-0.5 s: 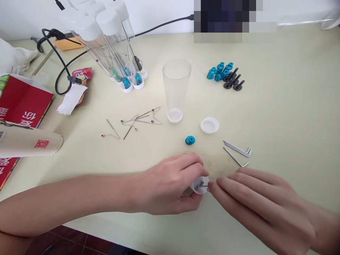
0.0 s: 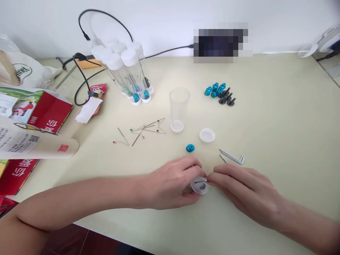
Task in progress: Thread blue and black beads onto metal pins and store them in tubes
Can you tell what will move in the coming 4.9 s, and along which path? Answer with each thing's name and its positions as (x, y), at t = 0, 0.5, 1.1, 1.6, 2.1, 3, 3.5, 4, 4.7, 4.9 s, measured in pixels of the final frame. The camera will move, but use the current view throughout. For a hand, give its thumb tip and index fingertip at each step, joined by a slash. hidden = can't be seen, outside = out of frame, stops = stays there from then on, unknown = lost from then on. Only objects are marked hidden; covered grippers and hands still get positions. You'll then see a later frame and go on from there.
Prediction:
silver hex key: (203, 180) (212, 179) (213, 179) (219, 175) (217, 177) (220, 169) (218, 163) (216, 170) (215, 166) (215, 166)
blue metal bead: (190, 148) (190, 148) (190, 148) (190, 148) (190, 148) (192, 149) (197, 160) (199, 162) (198, 157) (198, 159)
metal pin with chain and red gem: (156, 123) hidden hidden (185, 138) (190, 136) (190, 137) (197, 145) (201, 145) (202, 141) (200, 143)
left hand: (201, 195)/(208, 182) (157, 114)/(161, 116) (149, 116)/(152, 122) (188, 143)/(182, 143) (193, 143)/(192, 146) (194, 152)/(199, 150) (204, 168)/(207, 161) (205, 166)/(207, 164) (201, 161)/(211, 157) (204, 166)/(204, 160)
right hand: (223, 181)/(213, 186) (227, 175)/(220, 180) (229, 176)/(221, 182) (233, 172)/(226, 179) (231, 173)/(225, 180) (232, 168)/(228, 173) (229, 167)/(224, 169) (228, 172)/(224, 178) (229, 171)/(224, 174) (228, 171)/(222, 175)

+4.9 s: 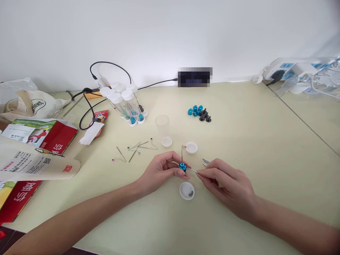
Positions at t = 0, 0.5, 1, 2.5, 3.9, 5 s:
metal pin with chain and red gem: (182, 154) (183, 158) (185, 159) (183, 161) (180, 159) (182, 161)
left hand: (186, 172)/(186, 167) (188, 178)/(184, 170) (187, 178)/(183, 174) (184, 170)/(186, 171) (186, 178)/(186, 173) (186, 179)/(186, 176)
right hand: (205, 175)/(200, 178) (205, 176)/(199, 180) (206, 177)/(199, 179) (204, 171)/(194, 169) (220, 192)/(201, 181) (216, 207)/(204, 195)

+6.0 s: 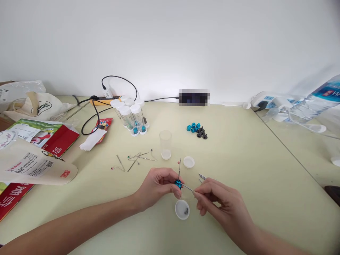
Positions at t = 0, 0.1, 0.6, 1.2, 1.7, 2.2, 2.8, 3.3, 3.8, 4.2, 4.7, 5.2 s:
blue metal bead: (178, 184) (178, 184) (181, 191) (180, 185) (181, 187) (180, 183) (178, 180) (180, 182) (182, 186) (182, 186) (181, 186) (179, 183)
left hand: (182, 191)/(183, 185) (182, 191)/(184, 186) (184, 192)/(186, 190) (183, 186)/(184, 184) (184, 186)/(187, 186) (180, 178)/(186, 182) (183, 188)/(178, 178) (182, 183)/(184, 180) (183, 187)/(188, 185) (184, 188)/(187, 185) (185, 189)/(187, 186) (186, 187)/(188, 189)
right hand: (200, 194)/(198, 202) (204, 195)/(197, 199) (204, 209)/(200, 205) (210, 198)/(196, 193) (208, 198)/(196, 191) (206, 195)/(198, 190) (206, 195)/(197, 190) (210, 195)/(197, 189) (205, 204)/(196, 196) (201, 203)/(195, 198) (202, 195)/(195, 198) (197, 188)/(193, 182)

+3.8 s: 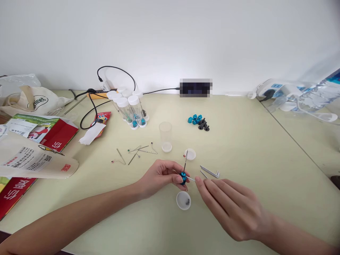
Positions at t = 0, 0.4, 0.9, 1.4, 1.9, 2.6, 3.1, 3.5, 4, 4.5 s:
silver hex key: (193, 179) (193, 180) (192, 181) (195, 181) (192, 178) (191, 179) (189, 174) (188, 171) (191, 177) (188, 179)
blue metal bead: (183, 178) (183, 178) (183, 178) (180, 175) (178, 173) (178, 172) (177, 169) (176, 167) (177, 172) (176, 173)
metal pin with chain and red gem: (186, 161) (187, 161) (184, 165) (182, 164) (182, 164) (182, 163) (179, 160) (177, 157) (180, 163) (177, 167)
left hand: (185, 179)/(189, 177) (185, 180)/(189, 177) (186, 181)/(188, 178) (187, 179)/(189, 181) (185, 176)/(186, 178) (185, 175)/(186, 177) (184, 173)/(185, 176) (182, 170)/(182, 174) (184, 175)/(185, 179) (181, 176)/(183, 178)
right hand: (207, 195)/(198, 187) (203, 195)/(197, 189) (204, 187)/(197, 190) (198, 180)/(195, 174) (195, 176)/(191, 178) (199, 177)/(185, 173) (200, 179)/(189, 176) (196, 180)/(190, 177) (201, 177)/(193, 176) (195, 181)/(185, 178)

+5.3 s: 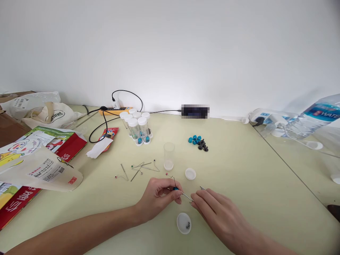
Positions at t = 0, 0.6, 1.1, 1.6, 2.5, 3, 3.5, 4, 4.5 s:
silver hex key: (188, 197) (188, 197) (189, 196) (188, 195) (184, 154) (191, 169) (198, 183) (208, 194) (208, 194)
blue metal bead: (176, 189) (174, 189) (176, 189) (176, 189) (175, 185) (176, 194) (180, 199) (175, 188) (174, 184)
metal pin with chain and red gem: (174, 181) (179, 195) (177, 188) (176, 182) (175, 180) (175, 180) (170, 189) (164, 180) (163, 179)
left hand: (181, 193)/(183, 196) (180, 192)/(182, 193) (183, 194)/(183, 192) (183, 195)/(183, 192) (178, 183)/(184, 185) (183, 205)/(185, 197) (181, 207)/(183, 197) (177, 192)/(178, 186) (177, 190)/(177, 183)
right hand: (198, 206)/(194, 207) (192, 196)/(186, 204) (196, 190)/(198, 209) (192, 194)/(195, 210) (202, 158)/(195, 161) (197, 149)/(188, 146) (200, 182)/(203, 191) (208, 149)/(207, 148) (202, 156)/(204, 160)

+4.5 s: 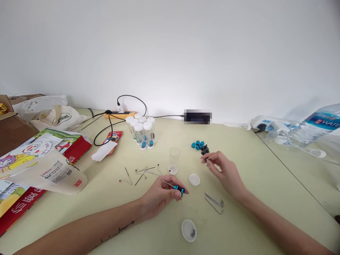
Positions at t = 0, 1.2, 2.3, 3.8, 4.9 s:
metal pin with chain and red gem: (169, 184) (166, 182) (168, 177) (168, 187) (165, 188)
black flanged screw piece: (206, 160) (192, 187) (189, 184) (191, 191) (189, 195)
left hand: (183, 196)/(183, 189) (181, 190)/(180, 184) (178, 183)/(181, 181) (182, 199)/(181, 189) (184, 201)/(181, 193)
right hand: (206, 162)/(208, 166) (189, 194)/(190, 193) (190, 190)/(189, 186) (195, 198)/(191, 195) (191, 197)/(187, 191)

